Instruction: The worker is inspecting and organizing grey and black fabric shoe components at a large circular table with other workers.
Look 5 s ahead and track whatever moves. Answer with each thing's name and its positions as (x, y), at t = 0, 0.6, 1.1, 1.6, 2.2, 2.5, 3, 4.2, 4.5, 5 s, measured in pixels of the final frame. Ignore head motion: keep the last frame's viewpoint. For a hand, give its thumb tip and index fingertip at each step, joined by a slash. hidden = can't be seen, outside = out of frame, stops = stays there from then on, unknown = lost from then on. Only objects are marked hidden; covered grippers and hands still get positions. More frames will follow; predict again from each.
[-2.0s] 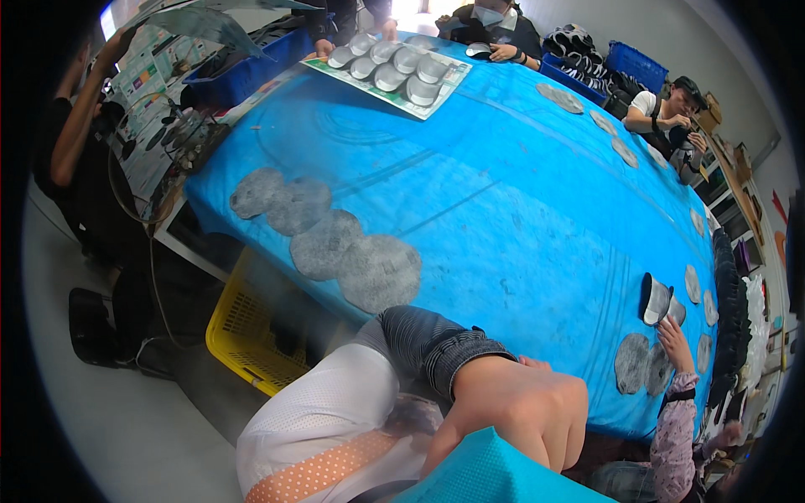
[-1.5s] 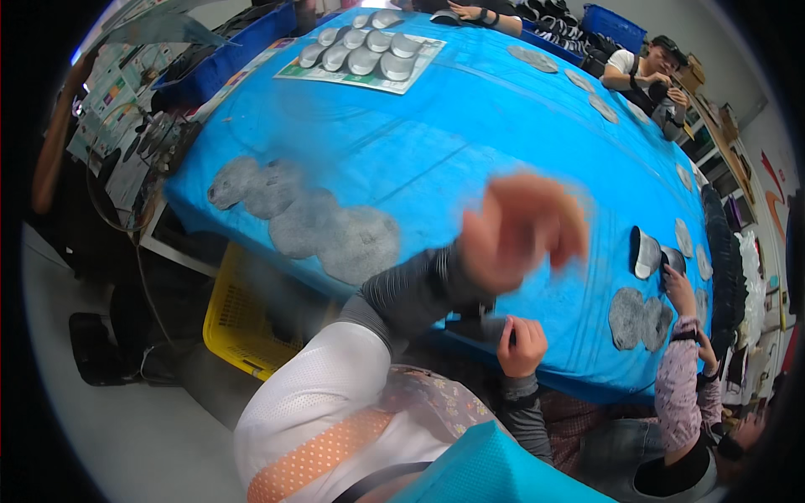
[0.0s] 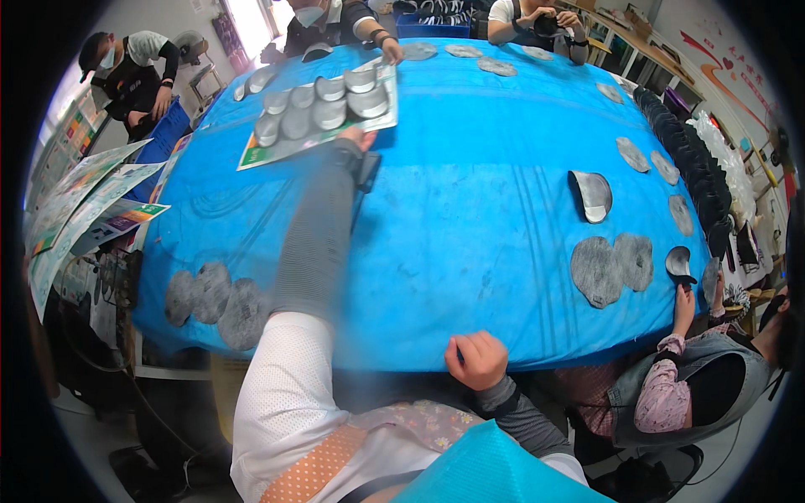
printed cardboard sheet: (320, 116) (365, 116) stops
glossy curved shoe piece with white tab: (297, 122) (337, 119) (337, 119) (329, 142) (296, 232) stops
glossy curved shoe piece with white tab: (267, 130) (283, 129) (297, 128) (292, 147) (262, 221) stops
glossy curved shoe piece with white tab: (330, 113) (381, 110) (381, 110) (381, 110) (381, 110) (381, 110) (390, 107) (551, 229) stops
glossy curved shoe piece with white tab: (360, 78) (399, 80) (399, 80) (399, 80) (399, 80) (399, 80) (399, 80) (515, 198) (512, 204) (512, 204)
glossy curved shoe piece with white tab: (330, 87) (364, 85) stops
curved grey and black shoe piece: (367, 101) (422, 100) stops
left hand: (363, 129)/(367, 125) (331, 114)/(294, 123) (324, 123)/(277, 129) (319, 145)/(289, 144) (258, 235)/(241, 210) (342, 111)/(320, 111) (407, 101)/(351, 95) (533, 219)/(487, 166) (481, 164)/(476, 184) (335, 137)/(338, 140)

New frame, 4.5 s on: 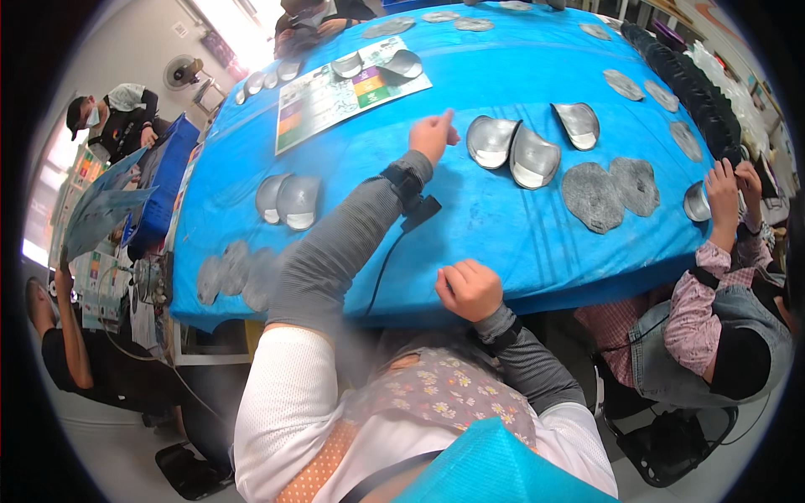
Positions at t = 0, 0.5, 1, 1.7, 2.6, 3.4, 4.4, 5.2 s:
printed cardboard sheet: (348, 92) (348, 92) (354, 84) (371, 70) (506, 31) (281, 119) (131, 187) (135, 214)
glossy curved shoe piece with white tab: (347, 65) (347, 65) (347, 65) (372, 51) (529, 27) (504, 35) stops
curved grey and black shoe piece: (401, 64) (401, 64) (404, 62) (434, 41) (564, 39) (554, 44) stops
left hand: (453, 108)/(455, 128) (328, 115)/(332, 118) (292, 121)/(294, 124) (335, 102)/(341, 96) (480, 22)/(490, 25) (228, 203)/(238, 189) (138, 238)/(140, 229) (168, 242)/(180, 251)

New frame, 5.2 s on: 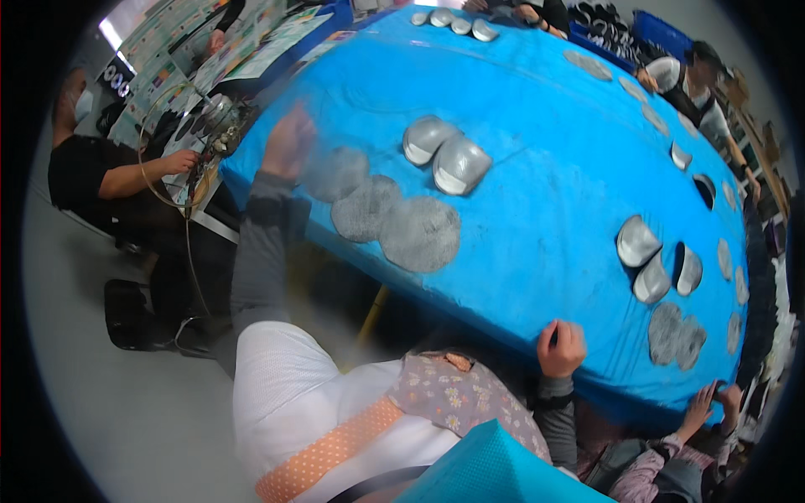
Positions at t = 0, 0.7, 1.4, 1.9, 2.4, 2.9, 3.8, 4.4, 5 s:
grey felt piece with black backing: (420, 234) (420, 234) (431, 237) (507, 280) (531, 294) (525, 291) (513, 301) (557, 297) (552, 303)
left hand: (293, 100)/(300, 119) (419, 264)/(416, 249) (354, 238)/(351, 231) (386, 236)/(391, 234) (505, 273)/(528, 276) (507, 287)/(509, 264) (514, 324)/(508, 266) (557, 308)/(559, 269) (556, 311)/(556, 277)
right hand: (558, 320)/(558, 322) (557, 318)/(558, 320) (440, 292)/(441, 261) (534, 289)/(533, 282) (528, 340)/(524, 335) (524, 340)/(516, 336) (533, 318)/(539, 313) (576, 329)/(581, 289) (560, 323)/(565, 315)

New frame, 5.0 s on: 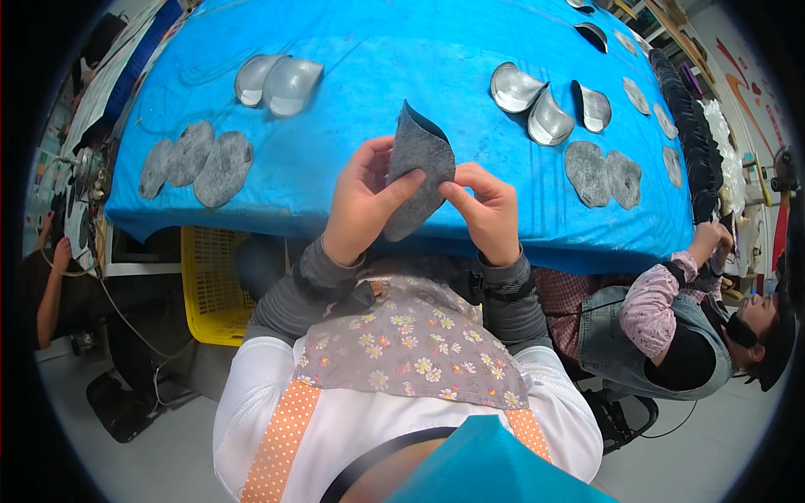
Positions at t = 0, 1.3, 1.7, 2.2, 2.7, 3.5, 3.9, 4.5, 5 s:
glossy curved shoe piece with white tab: (292, 86) (292, 86) (292, 86) (292, 86) (292, 86) (318, 83) (322, 65) (361, 130) (402, 161)
grey felt piece with black backing: (419, 170) (527, 129) (514, 129) (508, 131) (540, 150) (543, 177) (551, 182) (544, 180) (543, 181)
left hand: (419, 173)/(408, 139) (449, 167)/(448, 158) (441, 163)/(441, 157) (431, 154)/(436, 151) (418, 157)/(410, 141) (293, 58)/(301, 63) (290, 51)/(324, 40) (354, 161)/(357, 124) (372, 171)/(378, 133)
right hand: (440, 188)/(442, 178) (559, 157)/(538, 136) (549, 154)/(531, 138) (539, 153)/(525, 144) (550, 168)/(547, 162) (550, 196)/(556, 191) (554, 202)/(561, 197) (550, 197)/(552, 191) (550, 198)/(554, 190)

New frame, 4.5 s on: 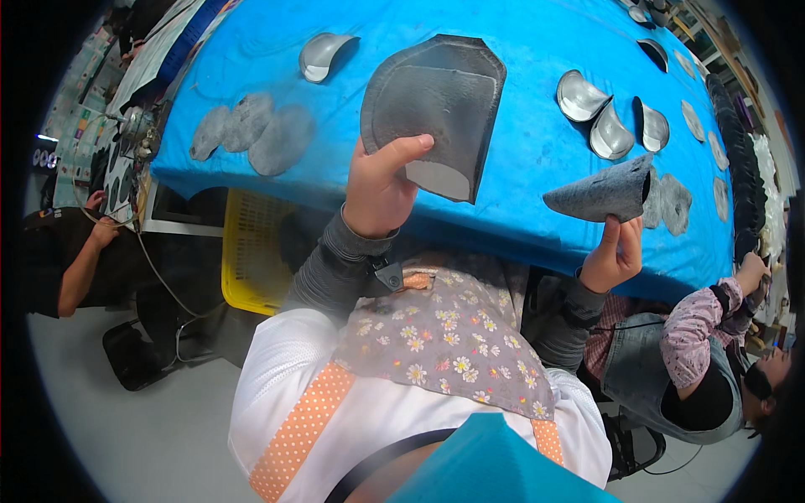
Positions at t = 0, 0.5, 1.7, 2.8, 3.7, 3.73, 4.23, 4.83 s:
glossy curved shoe piece with white tab: (433, 116) (471, 152) (455, 149) (439, 144) (478, 153) (480, 150) (534, 160) (546, 165)
grey felt piece with black backing: (604, 192) (603, 193) (595, 189) (588, 187) (593, 210) (588, 231) (498, 310) (497, 301)
left hand: (425, 145)/(431, 109) (443, 157)/(452, 121) (444, 161)/(467, 147) (336, 136)/(460, 116) (403, 129)/(449, 113) (404, 124)/(455, 105) (505, 228)/(514, 156) (501, 207)/(520, 148)
right hand: (607, 210)/(611, 204) (607, 212)/(612, 204) (601, 206)/(605, 200) (595, 204)/(597, 198) (595, 231)/(597, 223) (596, 245)/(598, 234) (544, 294)/(544, 282) (550, 289)/(562, 278)

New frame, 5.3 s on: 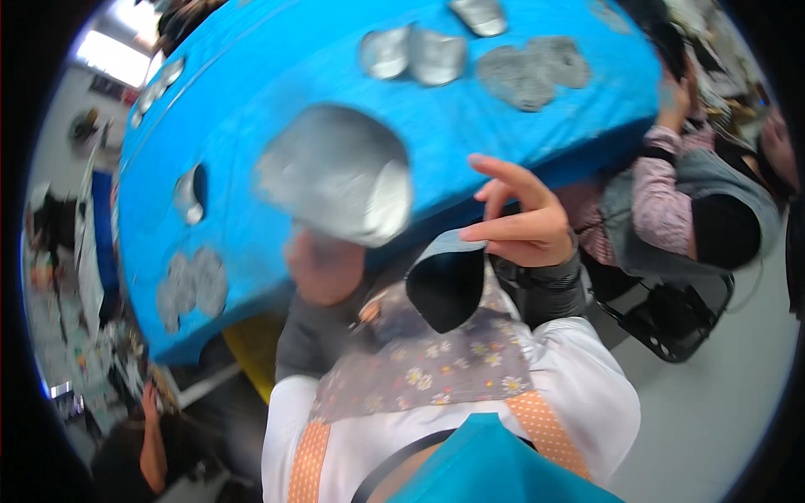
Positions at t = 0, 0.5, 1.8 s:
glossy curved shoe piece with white tab: (336, 174) (419, 127) (423, 138)
grey felt piece with black backing: (447, 280) (580, 212) (414, 250)
left hand: (284, 224)/(312, 157) (346, 129)/(387, 99) (360, 76)/(377, 105)
right hand: (480, 241)/(472, 227) (582, 227)/(594, 213) (459, 239)/(459, 230)

